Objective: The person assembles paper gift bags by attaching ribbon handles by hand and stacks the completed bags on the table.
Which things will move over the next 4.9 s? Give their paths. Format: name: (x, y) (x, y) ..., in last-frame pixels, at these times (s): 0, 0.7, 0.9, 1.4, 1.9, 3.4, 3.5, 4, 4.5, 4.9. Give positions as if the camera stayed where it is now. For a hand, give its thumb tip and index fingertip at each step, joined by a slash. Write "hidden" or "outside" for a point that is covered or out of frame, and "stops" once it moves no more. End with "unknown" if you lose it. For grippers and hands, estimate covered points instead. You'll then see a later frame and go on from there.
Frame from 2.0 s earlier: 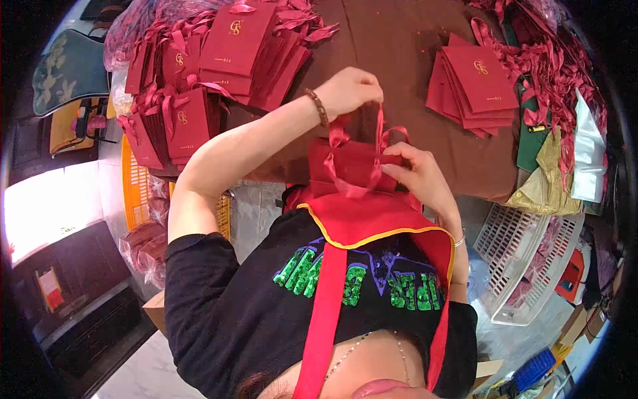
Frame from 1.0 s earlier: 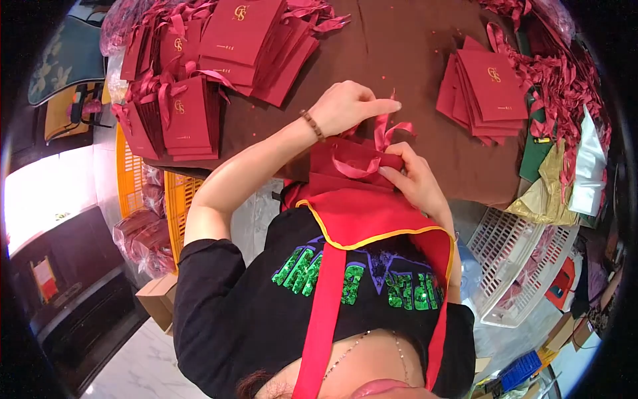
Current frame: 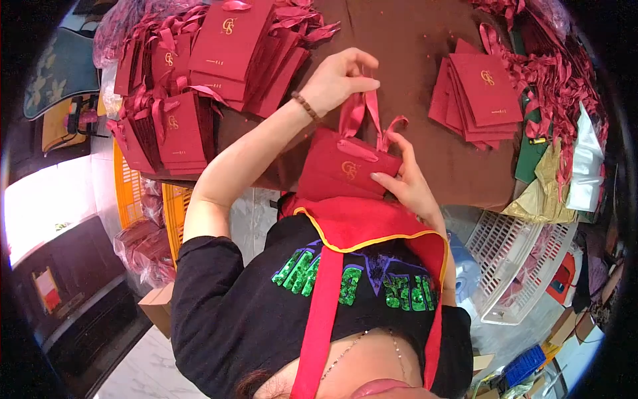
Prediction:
red paper gift bag with ribbon handles: (348, 170) (360, 142) (300, 67) (234, 31) (225, 38) stops
red paper gift bag with gold logo: (486, 89) (486, 89) (486, 89) (486, 89) (489, 91) (394, 141) (389, 145) (371, 169) (378, 176) (379, 178)
red satin ribbon: hidden hidden hidden hidden hidden (351, 31) (352, 38) (340, 77) (341, 91) (340, 92)
left hand: (374, 85)/(373, 68) (344, 146)/(347, 106) (257, 106)/(249, 66) (260, 27)/(248, 14) (458, 78)/(447, 53) (383, 94)/(385, 88) (371, 92)/(373, 85) (335, 114)/(337, 107) (359, 144)/(361, 138) (366, 147)/(362, 145)
right hand: (378, 176)/(386, 138) (398, 125)/(409, 110) (394, 116)/(407, 85) (428, 134)/(430, 120) (463, 145)/(465, 137) (392, 127)/(411, 101) (386, 131)/(405, 104) (374, 154)/(388, 135) (389, 150)/(382, 146) (388, 151)/(378, 146)

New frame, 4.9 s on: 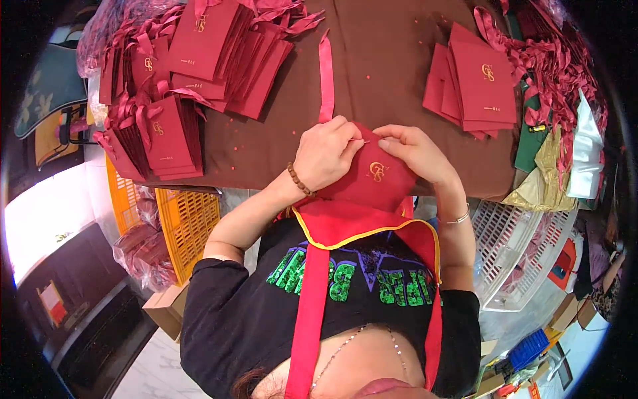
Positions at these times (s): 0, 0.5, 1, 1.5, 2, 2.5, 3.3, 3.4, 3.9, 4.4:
red paper gift bag with gold logo: (372, 174) (371, 175) (361, 182) (356, 186) (362, 177) (365, 180) (355, 178) (350, 177) (360, 178) (360, 180)
red satin ribbon: (327, 85) (327, 88) (329, 89) (320, 101) (326, 154) (320, 153) (328, 148) (337, 145) (314, 141) (314, 142)
left hand: (358, 142)/(353, 140) (367, 147)/(361, 143) (358, 133)/(355, 134) (351, 158)/(348, 157) (339, 139)/(346, 116) (262, 167)/(265, 155) (304, 126)/(315, 107) (345, 148)/(353, 143) (368, 163)/(371, 158) (369, 163)/(367, 160)
right hand: (381, 145)/(370, 139) (380, 149)/(372, 134) (369, 159)/(374, 147) (367, 172)/(366, 159) (380, 152)/(387, 139) (400, 173)/(407, 158) (394, 171)/(391, 167) (388, 167)/(386, 165) (384, 170)/(380, 165) (383, 171)/(384, 164)

